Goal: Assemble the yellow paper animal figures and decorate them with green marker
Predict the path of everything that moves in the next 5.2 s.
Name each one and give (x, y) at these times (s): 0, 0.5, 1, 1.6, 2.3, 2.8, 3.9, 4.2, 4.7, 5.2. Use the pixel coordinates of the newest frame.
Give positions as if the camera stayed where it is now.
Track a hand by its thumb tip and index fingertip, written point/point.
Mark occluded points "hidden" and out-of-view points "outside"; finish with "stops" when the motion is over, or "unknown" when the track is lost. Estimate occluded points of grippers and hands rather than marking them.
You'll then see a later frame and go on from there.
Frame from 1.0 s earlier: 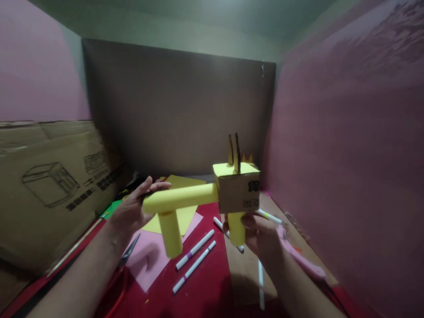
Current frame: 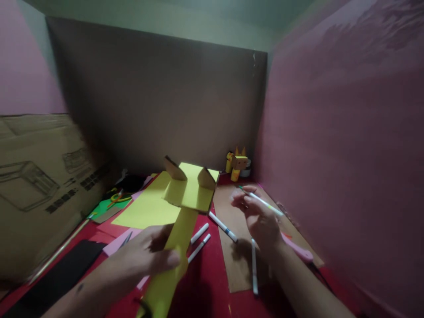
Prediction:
large yellow paper animal figure: (192, 207) (189, 190) (181, 188) (180, 193) (178, 194) (180, 196) (178, 197) (179, 197) (179, 197) (175, 194)
green-tipped white marker: (261, 201) (251, 231) (223, 218) (211, 219) stops
right hand: (245, 199)/(243, 191) (223, 212)/(217, 202) (197, 208)/(197, 206) (187, 209)/(191, 208) (190, 212)/(191, 209) (190, 213)/(191, 210) (186, 213)/(189, 209) (186, 212)/(189, 209) (187, 212)/(189, 209) (189, 210)/(191, 209)

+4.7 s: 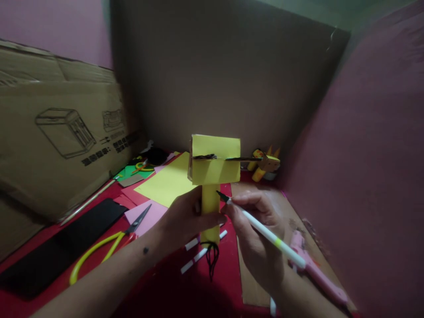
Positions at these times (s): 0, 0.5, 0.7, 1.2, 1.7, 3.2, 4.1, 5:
green-tipped white marker: (262, 229) (265, 230) (263, 230) (260, 235) (257, 234) (252, 234) (267, 228) (260, 228)
left hand: (226, 216)/(219, 203) (223, 201)/(216, 205) (220, 199)/(216, 202) (221, 202)/(219, 206) (220, 204)/(218, 203) (219, 207)/(213, 208) (224, 209)/(216, 206) (224, 208)/(214, 209)
right hand: (230, 207)/(234, 205) (232, 206)/(237, 206) (231, 208)/(236, 207) (229, 212)/(232, 211) (228, 212)/(231, 212) (221, 211)/(224, 213) (232, 205)/(237, 208) (226, 205)/(233, 208)

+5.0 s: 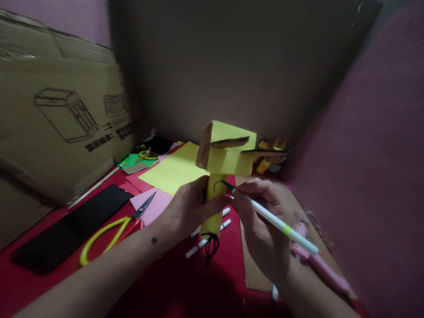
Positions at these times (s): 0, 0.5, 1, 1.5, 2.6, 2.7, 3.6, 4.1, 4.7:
green-tipped white marker: (270, 217) (267, 219) (262, 220) (263, 221) (275, 219) (275, 218) (277, 217) (277, 219) (278, 226)
left hand: (231, 197)/(219, 197) (228, 198)/(217, 198) (227, 198)/(215, 199) (227, 199)/(216, 199) (231, 198)/(221, 197) (232, 198)/(221, 197) (232, 198)/(223, 194) (230, 194)/(227, 192) (229, 196)/(220, 194)
right hand: (235, 193)/(242, 196) (234, 195)/(239, 198) (231, 197)/(234, 200) (228, 199)/(231, 201) (240, 194)/(246, 198) (240, 194)/(246, 197) (243, 191)/(250, 194) (242, 197)/(246, 201) (241, 202)/(246, 207)

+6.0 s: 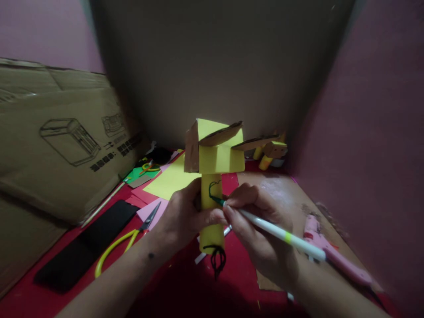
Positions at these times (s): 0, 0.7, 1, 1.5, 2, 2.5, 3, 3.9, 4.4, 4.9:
green-tipped white marker: (270, 228) (279, 229) (286, 220) (283, 219) (283, 218) (284, 214) (281, 216) (285, 220) stops
left hand: (227, 213)/(215, 195) (225, 214)/(216, 190) (219, 214)/(216, 193) (218, 211)/(217, 187) (220, 213)/(217, 187) (222, 216)/(223, 185) stops
right hand: (226, 209)/(232, 214) (233, 207)/(246, 215) (242, 204)/(249, 209) (238, 203)/(243, 206) (239, 205)/(246, 208) (242, 197)/(246, 201) (240, 200)/(243, 204) (242, 205)/(248, 211) (240, 205)/(245, 210) (239, 208)/(247, 214)

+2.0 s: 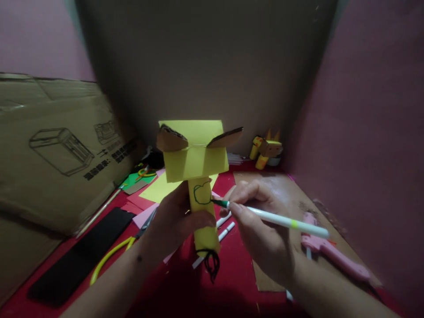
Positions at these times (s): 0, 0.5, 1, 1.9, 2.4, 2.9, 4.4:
left hand: (214, 216)/(211, 189) (215, 219)/(215, 187) (214, 219)/(216, 187) (213, 218)/(214, 188) (214, 217)/(214, 188) (214, 219)/(215, 187) (214, 225)/(218, 190)

